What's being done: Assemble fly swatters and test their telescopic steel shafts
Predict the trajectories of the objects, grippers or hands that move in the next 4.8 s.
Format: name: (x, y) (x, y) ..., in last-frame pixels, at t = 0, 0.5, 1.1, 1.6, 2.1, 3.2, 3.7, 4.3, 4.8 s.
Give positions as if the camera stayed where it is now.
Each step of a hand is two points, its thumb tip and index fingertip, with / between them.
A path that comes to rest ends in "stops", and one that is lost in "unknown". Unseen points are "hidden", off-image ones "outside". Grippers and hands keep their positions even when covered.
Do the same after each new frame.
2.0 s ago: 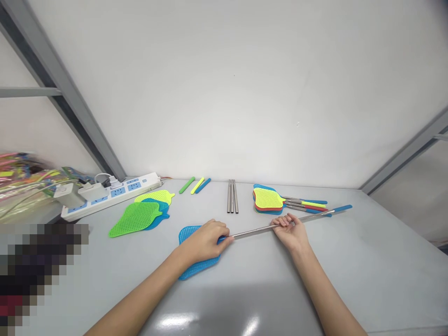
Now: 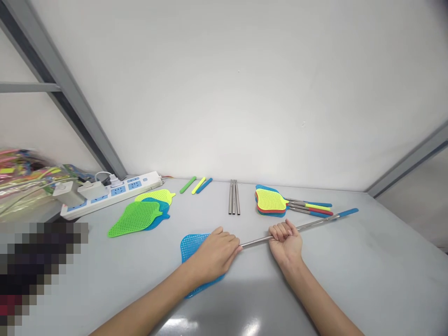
blue fly swatter with telescopic steel shaft: (249, 244) (250, 244) (251, 244) (253, 244) (254, 230) (249, 232) (250, 234) (247, 228) (239, 218)
left hand: (241, 248)/(234, 257) (242, 248)/(235, 257) (245, 248)/(238, 256) (247, 249)/(240, 257) (260, 278)/(269, 270) (226, 233)/(230, 223) (228, 236)/(232, 226) (221, 229)/(231, 225) (207, 217)/(217, 212)
right hand: (286, 222)/(290, 236) (283, 221)/(287, 236) (280, 223)/(283, 238) (282, 220)/(285, 235) (292, 217)/(295, 230) (280, 219)/(287, 232) (276, 221)/(281, 234) (275, 214)/(276, 219) (295, 210)/(295, 207)

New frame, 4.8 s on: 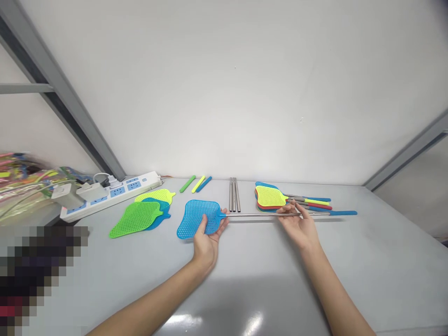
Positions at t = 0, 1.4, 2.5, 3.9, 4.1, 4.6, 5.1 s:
blue fly swatter with telescopic steel shaft: (239, 215) (237, 225) (236, 227) (239, 229) (236, 228) (226, 224) (222, 221)
left hand: (208, 214)/(218, 210) (210, 223)/(218, 220) (207, 225)/(216, 221) (212, 228)/(223, 223) (210, 229)/(221, 221) (203, 237)/(211, 224) (197, 238)/(208, 223)
right hand: (295, 205)/(295, 202) (310, 219)/(317, 225) (311, 219)/(314, 230) (300, 219)/(304, 230) (297, 216)/(302, 227) (287, 185)/(292, 194) (287, 172)/(289, 183)

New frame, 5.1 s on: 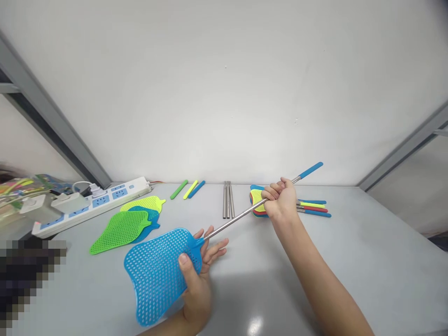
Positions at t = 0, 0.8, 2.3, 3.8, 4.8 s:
left hand: (186, 254)/(199, 234) (184, 252)/(202, 232) (185, 249)/(203, 232) (189, 247)/(207, 231) (199, 238)/(219, 231)
right hand: (282, 178)/(284, 189) (278, 184)/(280, 194) (273, 188)/(273, 199) (256, 203)/(253, 216) (256, 201)/(257, 205)

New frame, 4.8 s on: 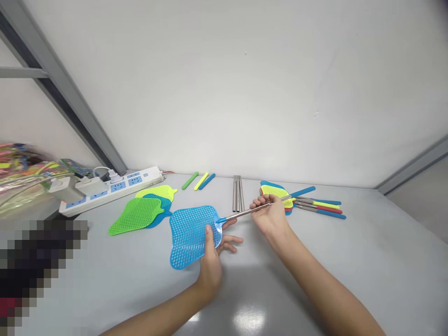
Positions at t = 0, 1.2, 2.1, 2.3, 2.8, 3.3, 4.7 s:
left hand: (211, 227)/(230, 222) (210, 220)/(224, 219) (216, 217)/(226, 230) (217, 219)/(227, 231) (216, 219)/(228, 234) (216, 219)/(228, 235) (225, 225)/(234, 245)
right hand: (268, 196)/(269, 200) (303, 177)/(303, 183) (304, 176)/(309, 188) (303, 178)/(308, 190) (292, 183)/(296, 194) (287, 185)/(290, 197) (275, 192)/(278, 205)

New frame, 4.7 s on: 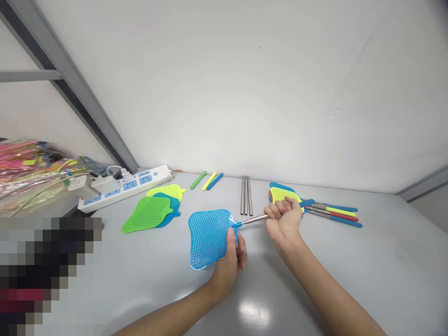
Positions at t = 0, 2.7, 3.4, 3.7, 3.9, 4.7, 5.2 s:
blue fly swatter with telescopic steel shaft: (242, 223) (227, 209) (261, 232) (302, 205) (299, 209) (300, 211) (292, 192)
left hand: (233, 229)/(242, 251) (219, 214)/(228, 232) (253, 239)/(257, 262) (257, 246)/(260, 266) (259, 249)/(260, 269) (257, 247)/(255, 265) (170, 208)/(167, 196)
right hand: (286, 197)/(289, 211) (255, 228)/(250, 227) (277, 231)/(270, 232) (311, 204)/(307, 206) (308, 205)/(305, 209) (304, 200)/(305, 210) (306, 213)/(307, 229)

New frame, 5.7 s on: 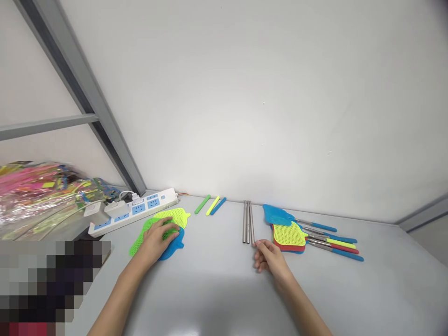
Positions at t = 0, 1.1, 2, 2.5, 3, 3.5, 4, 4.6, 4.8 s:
green fly swatter head: (153, 235) (163, 237) (164, 267) (184, 262) (210, 281) (212, 286) (215, 290) (214, 287) (214, 286)
telescopic steel shaft: (252, 223) (255, 230) (265, 252) (271, 254) (273, 250) (270, 269) (268, 261) (267, 264) (267, 264)
left hand: (178, 232)/(179, 231) (182, 230)/(182, 229) (182, 233)/(179, 238) (213, 241)/(208, 244) (237, 262)/(234, 269) (242, 265)/(237, 272) (238, 251)/(236, 270) stops
right hand: (257, 240)/(256, 246) (256, 247)/(258, 239) (276, 274)/(275, 283) (287, 270)/(285, 276) (293, 277)/(289, 271) (300, 271)/(293, 267) (298, 255)/(290, 256) stops

